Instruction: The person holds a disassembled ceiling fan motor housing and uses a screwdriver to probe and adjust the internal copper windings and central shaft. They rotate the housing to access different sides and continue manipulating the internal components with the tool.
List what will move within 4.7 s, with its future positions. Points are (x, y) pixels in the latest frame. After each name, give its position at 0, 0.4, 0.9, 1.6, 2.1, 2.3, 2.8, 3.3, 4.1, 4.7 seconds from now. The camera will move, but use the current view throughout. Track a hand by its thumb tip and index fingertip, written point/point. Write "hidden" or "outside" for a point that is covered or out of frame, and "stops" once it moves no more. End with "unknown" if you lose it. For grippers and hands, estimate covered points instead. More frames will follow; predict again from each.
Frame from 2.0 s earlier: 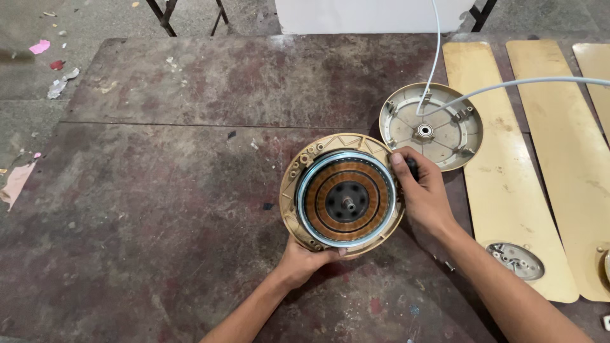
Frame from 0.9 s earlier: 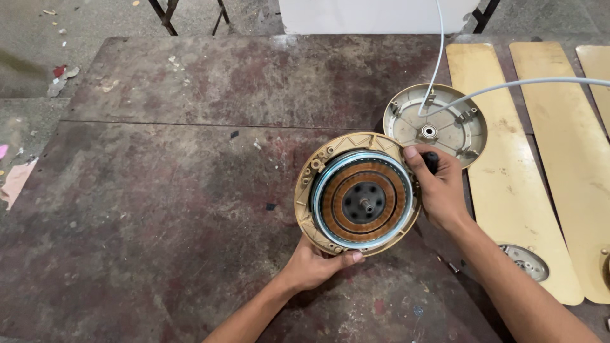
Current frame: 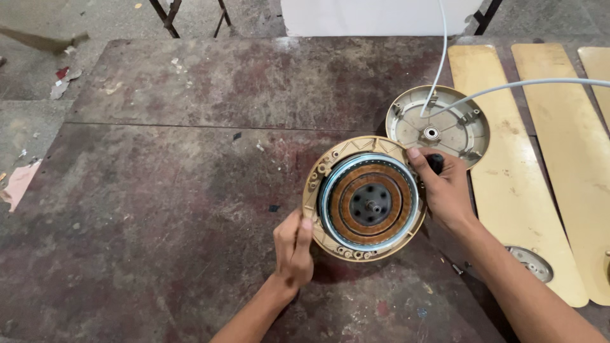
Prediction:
gold fan motor housing with copper windings: (365, 199) (358, 201) (354, 197) (350, 197) stops
black-handled screwdriver: (436, 166) (427, 168) (418, 165) (413, 165) (410, 165) (410, 165) (411, 166) (411, 164) (488, 215) (386, 232)
left hand: (309, 211)/(320, 215) (302, 205)/(310, 202) (299, 202)/(305, 192) (297, 200)/(303, 191) (297, 198)/(303, 189) (297, 198)/(303, 191) (297, 195)/(304, 194) stops
right hand: (412, 153)/(403, 159) (402, 155)/(394, 164) (394, 153)/(388, 161) (390, 155)/(385, 168) (388, 155)/(385, 169) (387, 155)/(384, 168) (389, 155)/(386, 168) (391, 154)/(386, 168) (516, 209)/(484, 233) (415, 253)/(415, 258)

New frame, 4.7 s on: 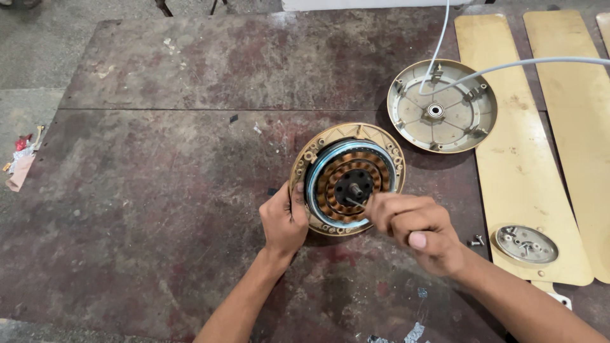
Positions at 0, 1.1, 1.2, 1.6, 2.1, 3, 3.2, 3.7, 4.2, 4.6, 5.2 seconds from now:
black-handled screwdriver: (386, 215) (396, 201) (398, 218) (420, 202) (447, 196) (426, 209) (429, 211) (432, 215) (436, 210) (459, 212) (415, 251)
right hand: (416, 236)/(417, 241) (413, 230)/(418, 236) (407, 228)/(415, 236) (443, 227)/(431, 228) (422, 188)/(419, 173) (401, 198)/(397, 185) (401, 200)/(397, 185) (402, 203)/(398, 186) (414, 200)/(413, 180) (456, 208)/(444, 193) (413, 265)/(425, 253)

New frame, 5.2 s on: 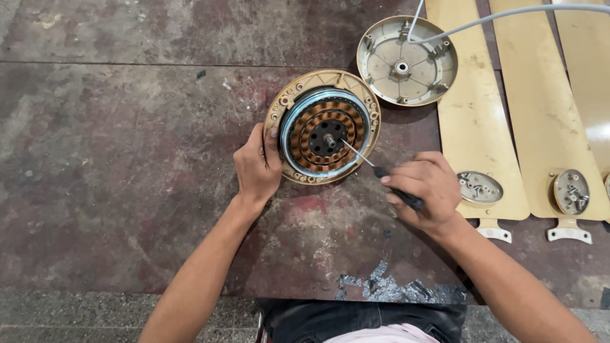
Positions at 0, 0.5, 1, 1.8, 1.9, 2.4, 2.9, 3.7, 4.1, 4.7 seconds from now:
black-handled screwdriver: (385, 177) (348, 172) (360, 166) (364, 173) (357, 166) (362, 155) (359, 168) (367, 159) (376, 170) (365, 172)
right hand: (383, 190)/(393, 179) (348, 188)/(350, 175) (353, 181)/(356, 168) (357, 178)/(360, 166) (357, 176)/(359, 162) (359, 171)/(358, 158) (356, 177)/(355, 161) (366, 176)/(368, 165) (370, 180)/(370, 166) (363, 177)/(365, 164)

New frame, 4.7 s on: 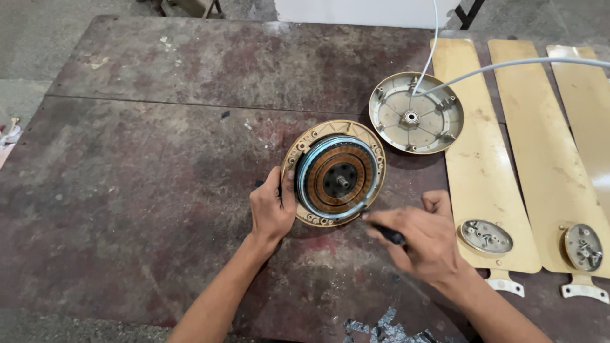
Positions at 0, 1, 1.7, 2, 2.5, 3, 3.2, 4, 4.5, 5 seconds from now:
black-handled screwdriver: (375, 222) (379, 215) (383, 233) (432, 200) (399, 210) (376, 218) stops
right hand: (373, 226)/(374, 214) (371, 227)/(374, 216) (392, 227)/(395, 219) (442, 193)/(436, 197) (397, 186)/(402, 204) (391, 186)/(391, 169) (385, 189)/(384, 181) stops

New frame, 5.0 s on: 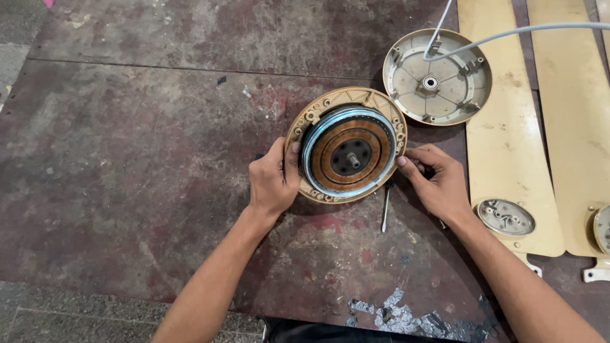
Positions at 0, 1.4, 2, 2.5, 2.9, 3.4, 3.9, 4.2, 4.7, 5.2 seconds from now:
gold fan motor housing with copper windings: (346, 146) (368, 160) (404, 181) (389, 175) (358, 153) (346, 141) (345, 139) (345, 139) stops
black-handled screwdriver: (387, 195) (387, 195) (387, 195) (387, 195) (387, 195) (387, 195) (387, 195) (387, 195) (387, 195) (439, 157)
left hand: (295, 143)/(294, 151) (320, 189)/(315, 144) (355, 174)/(344, 129) (342, 160)/(339, 134) (281, 126)/(295, 140) (288, 121)/(297, 143) stops
right hand: (401, 161)/(401, 153) (406, 122)/(384, 132) (398, 166)/(384, 169) (406, 165)/(384, 175) (403, 164)/(385, 164) (391, 146)/(385, 138) (360, 163)/(383, 134) (360, 162)/(382, 131) (393, 190)/(413, 141) (437, 167)/(438, 154)

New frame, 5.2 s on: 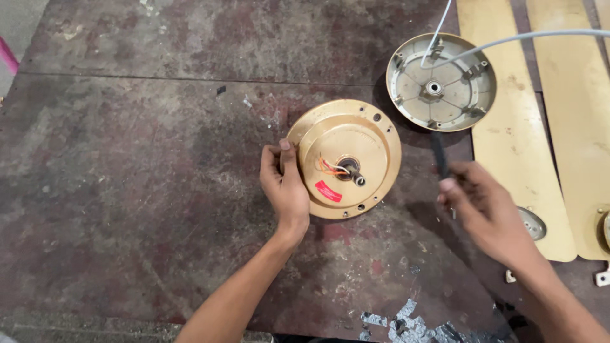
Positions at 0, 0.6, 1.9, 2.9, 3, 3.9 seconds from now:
black-handled screwdriver: (444, 173) (412, 187) (398, 198) (395, 204) (393, 202) (389, 202)
right hand: (443, 184)/(444, 170) (396, 189)/(396, 176) (386, 202)/(386, 197) (384, 201)/(380, 197) (386, 202)/(379, 199) (378, 203)/(377, 198)

